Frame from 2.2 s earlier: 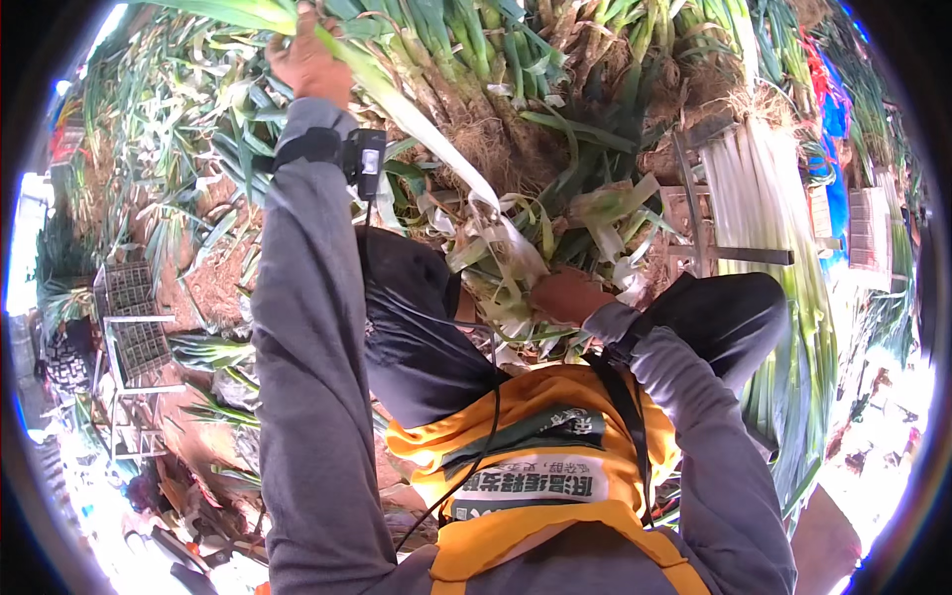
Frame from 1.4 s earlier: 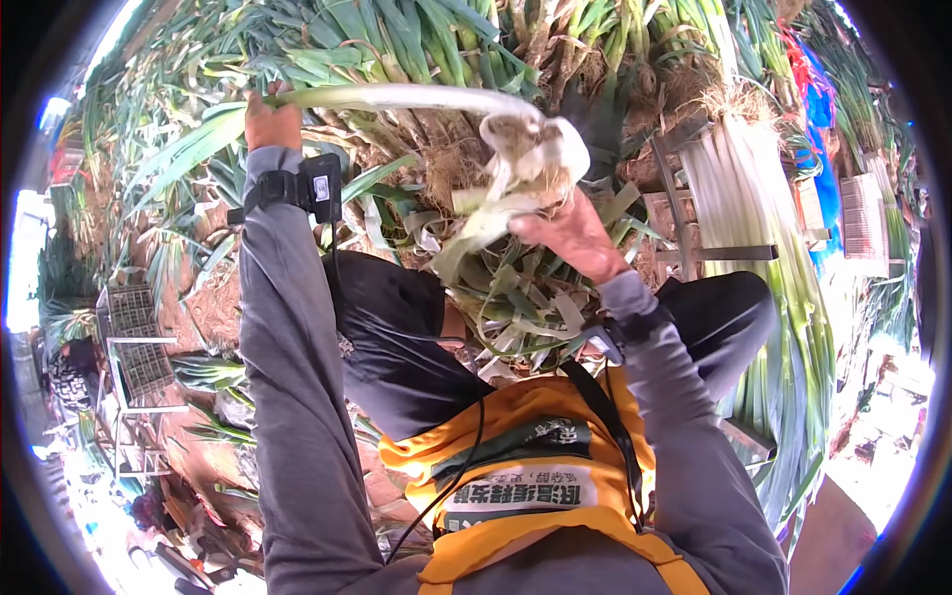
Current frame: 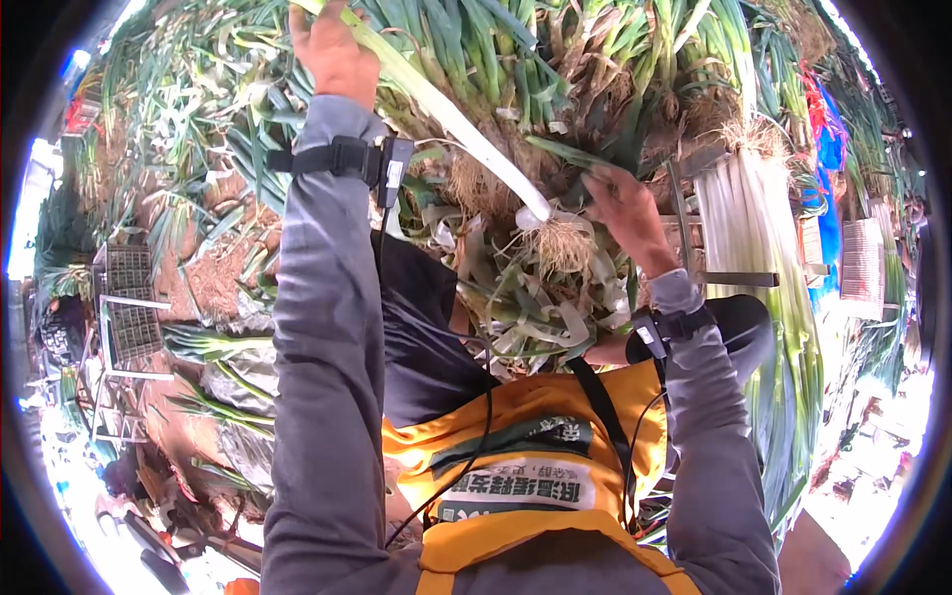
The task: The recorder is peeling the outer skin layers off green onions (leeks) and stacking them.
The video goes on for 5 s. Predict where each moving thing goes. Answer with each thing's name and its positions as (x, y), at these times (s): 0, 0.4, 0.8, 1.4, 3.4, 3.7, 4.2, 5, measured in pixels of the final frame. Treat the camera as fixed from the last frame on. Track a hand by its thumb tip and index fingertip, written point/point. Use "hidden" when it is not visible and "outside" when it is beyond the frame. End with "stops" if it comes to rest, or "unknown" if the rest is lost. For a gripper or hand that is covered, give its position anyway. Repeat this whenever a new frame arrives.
slender leek with curved white stem: (405, 74) (436, 51) (405, 69) (471, 68) (483, 53) (483, 51) (436, 68) (401, 83)
left hand: (337, 0)/outside outside outside outside outside outside outside (317, 45)/(311, 42)
right hand: (582, 195)/(593, 176) (513, 157)/(518, 142) (736, 183)/(724, 170) (502, 61)/(502, 51) (502, 97)/(511, 83) (509, 102)/(520, 93) (550, 178)/(543, 169) (554, 230)/(549, 212)

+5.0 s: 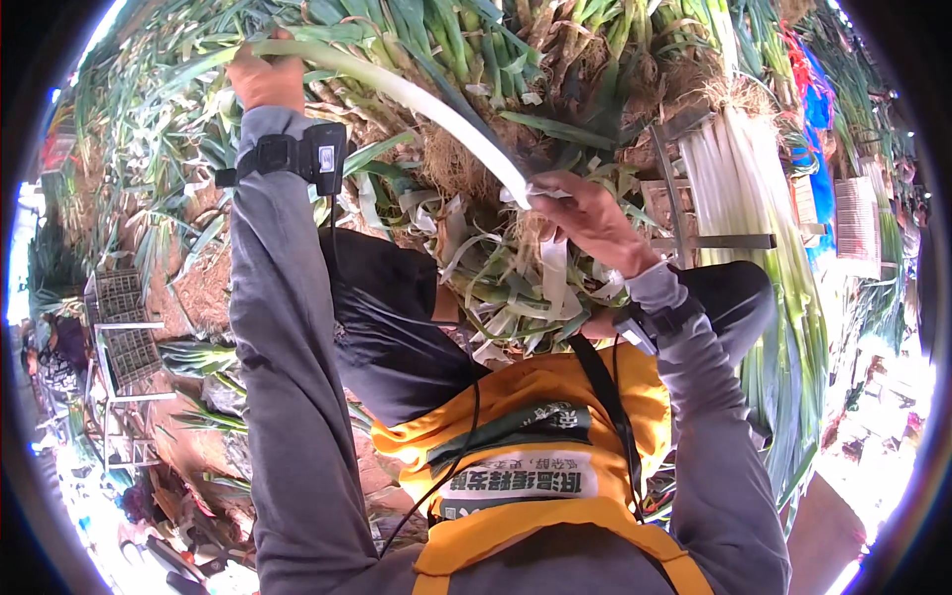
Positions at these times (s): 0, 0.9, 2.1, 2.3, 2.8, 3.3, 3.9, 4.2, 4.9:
slender leek with curved white stem: (357, 70) (340, 92) (399, 51) (406, 47) (365, 63) (356, 61) (341, 64) (338, 65) (483, 18)
left hand: (270, 43)/(265, 42) (223, 80)/(230, 67) outside outside outside (246, 3)/(247, 4) (210, 55)/(235, 42) (204, 52)/(229, 43) outside
right hand: (533, 204)/(527, 186) (760, 206)/(746, 188) (455, 108)/(465, 89) (468, 110)/(464, 97) (538, 211)/(527, 205) (505, 165)/(510, 137) (592, 186)/(592, 187) (640, 204)/(641, 200) (502, 10)/outside

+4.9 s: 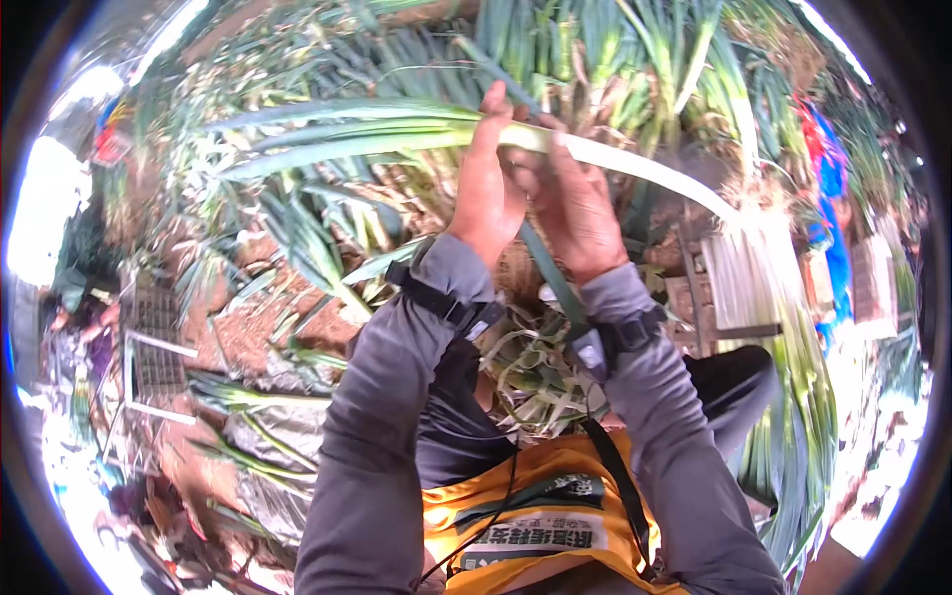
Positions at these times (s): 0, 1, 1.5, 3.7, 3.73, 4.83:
slender leek with curved white stem: (543, 141) (832, 335) (814, 326) hidden hidden hidden
left hand: (499, 112)/(500, 94) (686, 218)/(677, 212) (789, 260)/(795, 247) (748, 265)/(751, 240) (736, 256)/(738, 232) (630, 315)/(632, 309)
right hand: (559, 138)/(541, 121) (834, 370)/(837, 368) (812, 369)/(811, 359) (810, 278)/(804, 262) (791, 252)/(784, 236) (512, 348)/(514, 342)

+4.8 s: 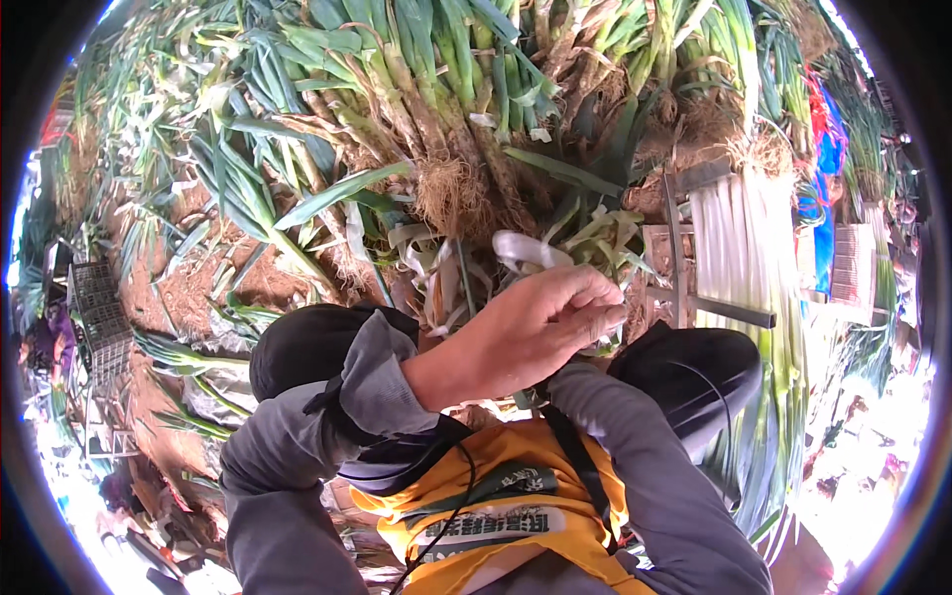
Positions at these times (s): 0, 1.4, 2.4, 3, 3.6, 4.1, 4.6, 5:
thick leek with broad green leaves: hidden (437, 89) (546, 146) (387, 114) (458, 110) (359, 92) (422, 133) (434, 118)
left hand: (612, 319)/(614, 303) (442, 97)/(443, 93) (503, 0)/outside (338, 4)/outside outside outside (272, 16)/outside (376, 2)/outside
right hand: (464, 299)/(467, 292) (564, 225)/(544, 192) (583, 249)/(618, 205) (514, 327)/(514, 316) (497, 86)/(504, 87) (537, 298)/(532, 284) (427, 126)/(474, 70) (443, 85)/(462, 59)

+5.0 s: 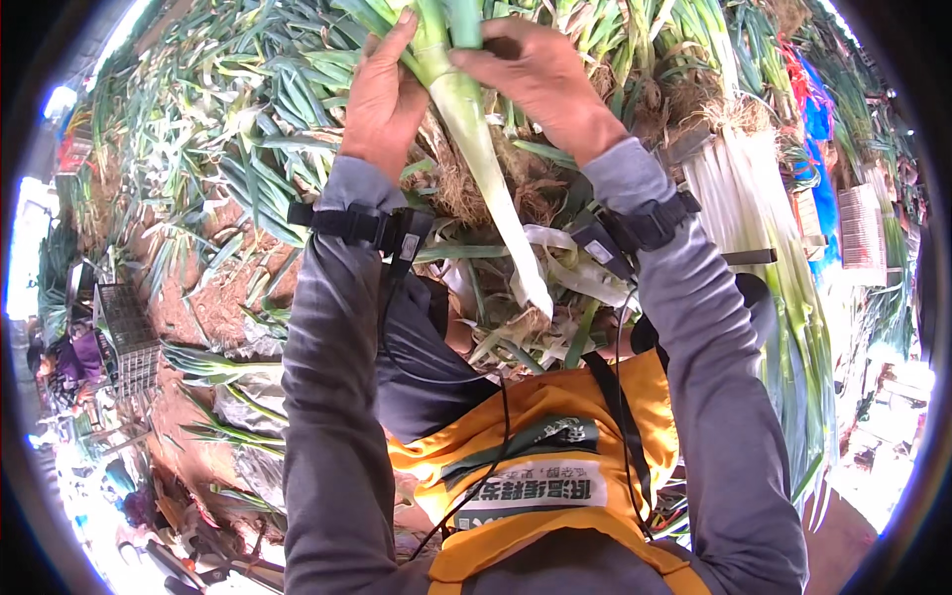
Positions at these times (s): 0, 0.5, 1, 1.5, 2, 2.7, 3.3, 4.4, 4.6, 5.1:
thick leek with broad green leaves: (457, 97) (404, 74) (462, 69) (480, 84) (404, 110) (359, 101) (343, 129) (333, 98) (337, 83) (331, 53)
left hand: (407, 17)/(414, 8) (347, 15)/(337, 14) outside (431, 13)/(443, 8) (352, 39)/(344, 37) (280, 49)/(282, 52) (279, 98)/(291, 94) (263, 73)/(245, 80) (236, 67)/(234, 76) (253, 37)/(263, 27)
right hand: (463, 67)/(472, 54) (586, 281)/(586, 259) (460, 83)/(467, 40) (465, 59)/(477, 45) (534, 172)/(526, 148) (522, 240)/(529, 184) (505, 275)/(508, 254) (702, 209)/(683, 204) (631, 161)/(621, 168) (505, 271)/(497, 247)

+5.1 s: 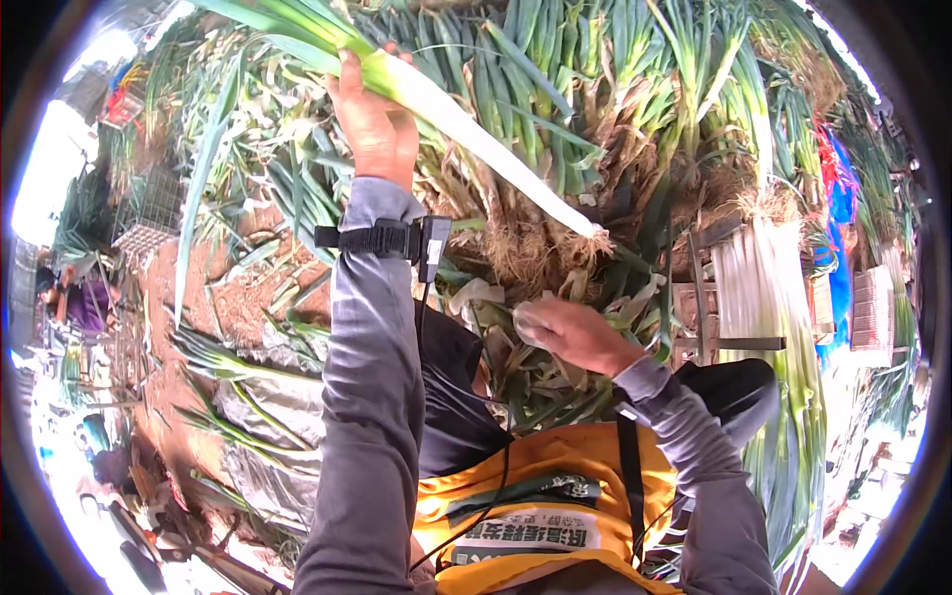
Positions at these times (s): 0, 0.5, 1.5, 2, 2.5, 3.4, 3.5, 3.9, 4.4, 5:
thick leek with broad green leaves: (416, 92) (521, 119) (442, 115) (469, 117) (479, 118) (452, 120) (441, 122) (426, 118) (494, 117) (478, 110)
left hand: (346, 55)/(354, 46) (472, 58)/(505, 54) (408, 51)/(412, 51) (402, 50)/(433, 44) (437, 41)/(453, 42) (398, 42)/(403, 50) (397, 53)/(388, 60) (403, 58)/(382, 63) (472, 57)/(455, 39) (420, 50)/(409, 38)
right hand: (538, 330)/(533, 306) (494, 101)/(516, 69) (599, 269)/(604, 260) (514, 196)/(524, 166) (547, 219)/(554, 208) (574, 322)/(579, 310) (585, 312)/(590, 309) (628, 294)/(635, 288) (539, 188)/(547, 184) (589, 249)/(592, 234)

